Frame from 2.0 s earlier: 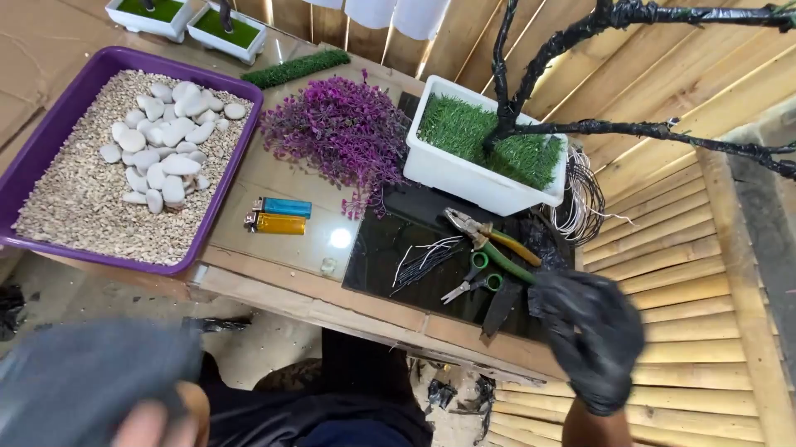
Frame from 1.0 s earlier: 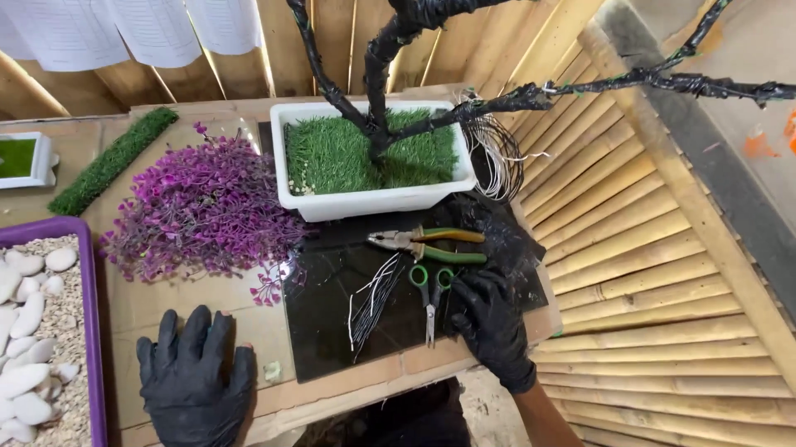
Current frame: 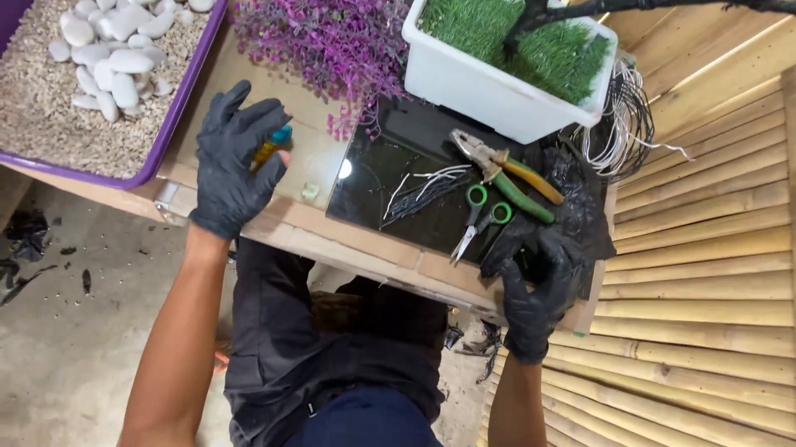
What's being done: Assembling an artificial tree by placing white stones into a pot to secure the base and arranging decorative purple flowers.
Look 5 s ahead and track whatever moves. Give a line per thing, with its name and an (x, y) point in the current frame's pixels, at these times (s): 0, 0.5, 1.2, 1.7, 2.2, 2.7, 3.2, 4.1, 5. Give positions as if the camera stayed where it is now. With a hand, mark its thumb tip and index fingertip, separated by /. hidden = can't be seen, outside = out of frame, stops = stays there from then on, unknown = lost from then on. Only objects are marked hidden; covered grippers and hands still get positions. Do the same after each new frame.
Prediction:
bunch of purple artificial flowers: (326, 40) (326, 40) (326, 40) (326, 40) (326, 40) (326, 40) (340, 22) (340, 16) (329, 7)
left hand: (291, 152)/(286, 115) (299, 161)/(294, 128) (299, 154)/(291, 124) (293, 156)/(289, 119) (293, 149)/(289, 116) (278, 43)/outside (253, 10)/(259, 24) (288, 29)/(279, 13) (200, 34)/(209, 47)
right hand: (505, 253)/(544, 232) (538, 285)/(551, 254) (555, 274)/(559, 256) (546, 273)/(540, 258) (534, 269)/(533, 252) (523, 259)/(528, 251) (521, 250)/(530, 240) (386, 77)/(391, 48) (428, 95)/(429, 72)

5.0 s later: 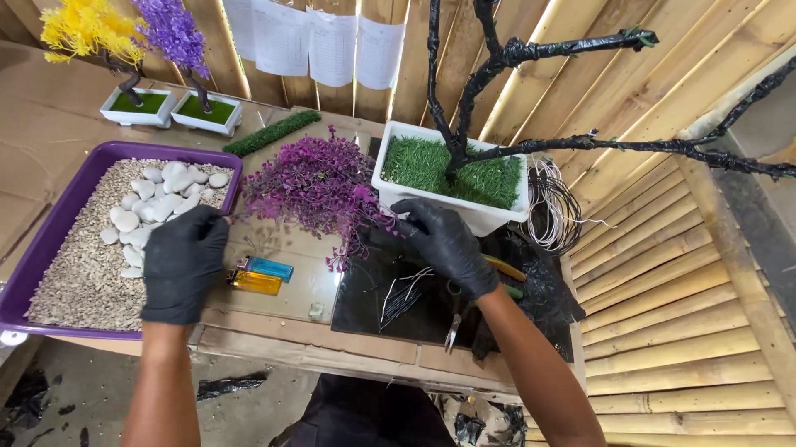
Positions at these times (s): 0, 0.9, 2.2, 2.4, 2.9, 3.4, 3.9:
small purple flower sprig: hidden hidden (376, 248) (374, 249) (402, 271) (391, 287) (443, 290)
left hand: (224, 220)/(230, 226) (287, 247)/(290, 222) (365, 260)/(369, 255) (365, 265)/(366, 258) (383, 284)/(387, 284) (380, 310)/(387, 322) (419, 316)/(417, 320)
right hand: (393, 228)/(390, 213) (334, 236)/(332, 217) (399, 262)/(401, 259) (406, 262)/(409, 261) (416, 271)/(417, 254) (489, 251)/(490, 245) (429, 311)/(431, 296)

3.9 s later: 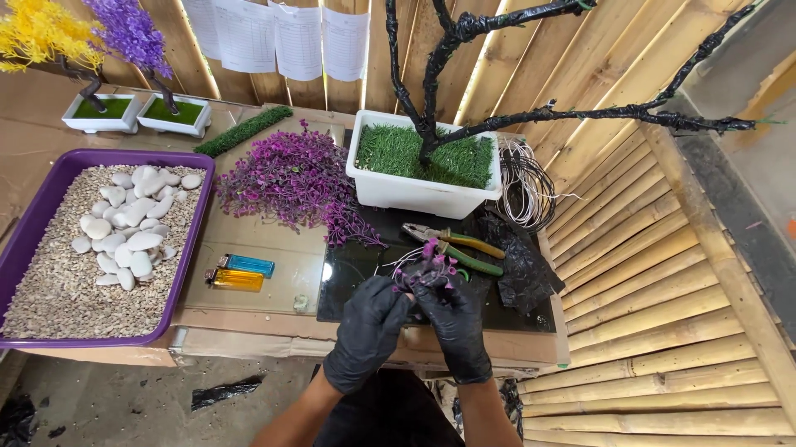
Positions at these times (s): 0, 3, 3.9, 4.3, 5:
left hand: (404, 293)/(403, 297) (328, 161)/(317, 133) (342, 167)/(341, 140) (342, 176)/(337, 152) (323, 179)/(321, 178)

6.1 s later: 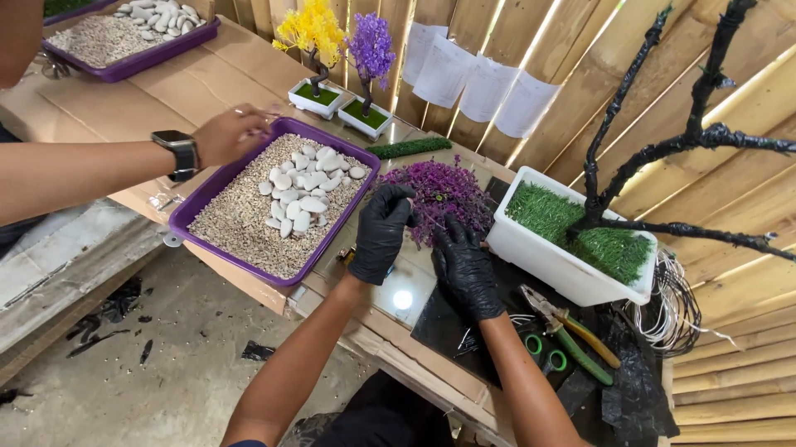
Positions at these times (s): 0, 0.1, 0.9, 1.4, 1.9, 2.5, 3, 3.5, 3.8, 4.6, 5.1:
left hand: (411, 198)/(416, 191) (411, 200)/(414, 195) (400, 219)/(410, 200) (388, 234)/(405, 207) (416, 248)/(422, 223) (395, 213)/(398, 208) (401, 236)/(387, 208) (400, 225)/(393, 201) (367, 192)/(371, 191) (411, 204)/(402, 182) (404, 211)/(403, 198)
right hand: (436, 253)/(433, 228) (436, 254)/(436, 230) (438, 258)/(438, 231) (431, 258)/(441, 229) (428, 261)/(427, 241) (428, 257)/(437, 236) (422, 246)/(423, 207) (424, 234)/(425, 193) (424, 236)/(420, 206) (431, 241)/(430, 220) (432, 231)/(435, 201)

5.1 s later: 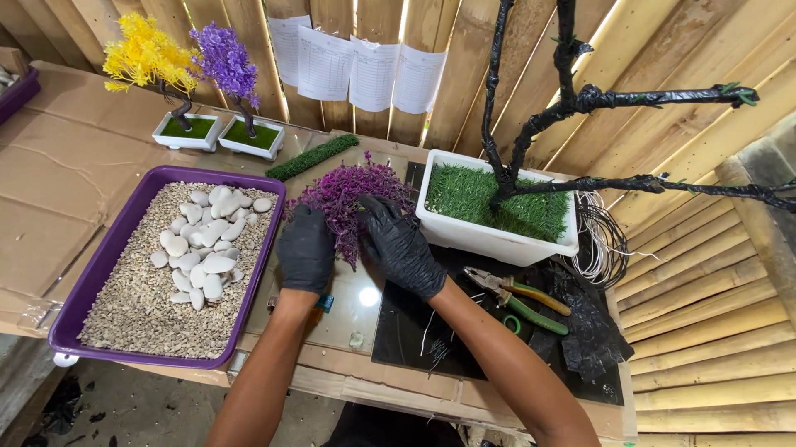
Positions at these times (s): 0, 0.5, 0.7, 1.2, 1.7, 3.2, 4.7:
left hand: (328, 227)/(322, 214) (329, 235)/(321, 222) (329, 252)/(324, 237) (296, 279)/(295, 278) (305, 271)/(288, 251) (347, 235)/(346, 219) (405, 258)/(411, 219)
right hand: (360, 243)/(353, 211) (357, 241)/(351, 214) (358, 242)/(353, 215) (362, 249)/(355, 214) (351, 248)/(350, 218) (432, 305)/(423, 277) (395, 289)/(405, 251)

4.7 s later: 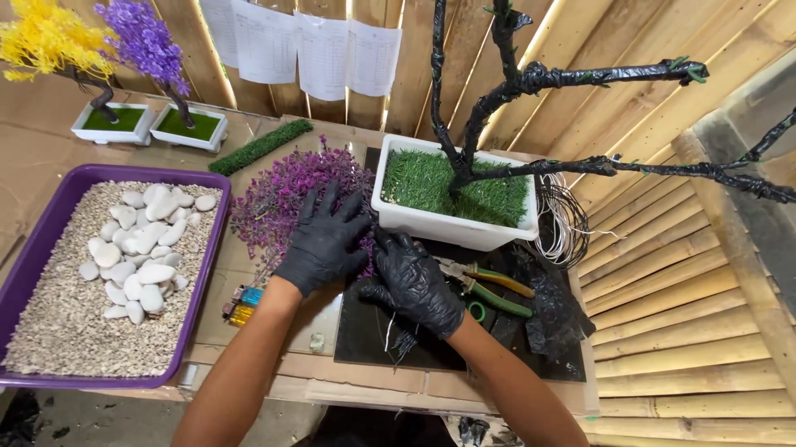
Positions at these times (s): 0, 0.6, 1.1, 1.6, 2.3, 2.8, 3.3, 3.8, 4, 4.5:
left hand: (367, 254)/(372, 213) (361, 257)/(368, 215) (350, 264)/(369, 221) (349, 263)/(354, 203) (370, 247)/(378, 220) (349, 225)/(342, 202) (176, 244)/(136, 184) (187, 273)/(164, 218) (189, 263)/(173, 226) (180, 258)/(161, 239)
right hand: (355, 290)/(365, 248) (352, 297)/(363, 255) (360, 293)/(364, 258) (374, 267)/(383, 231) (401, 247)/(401, 247) (396, 262)/(387, 251) (381, 269)/(377, 258) (369, 276)/(367, 262) (367, 279)/(366, 263) (365, 284)/(367, 266)

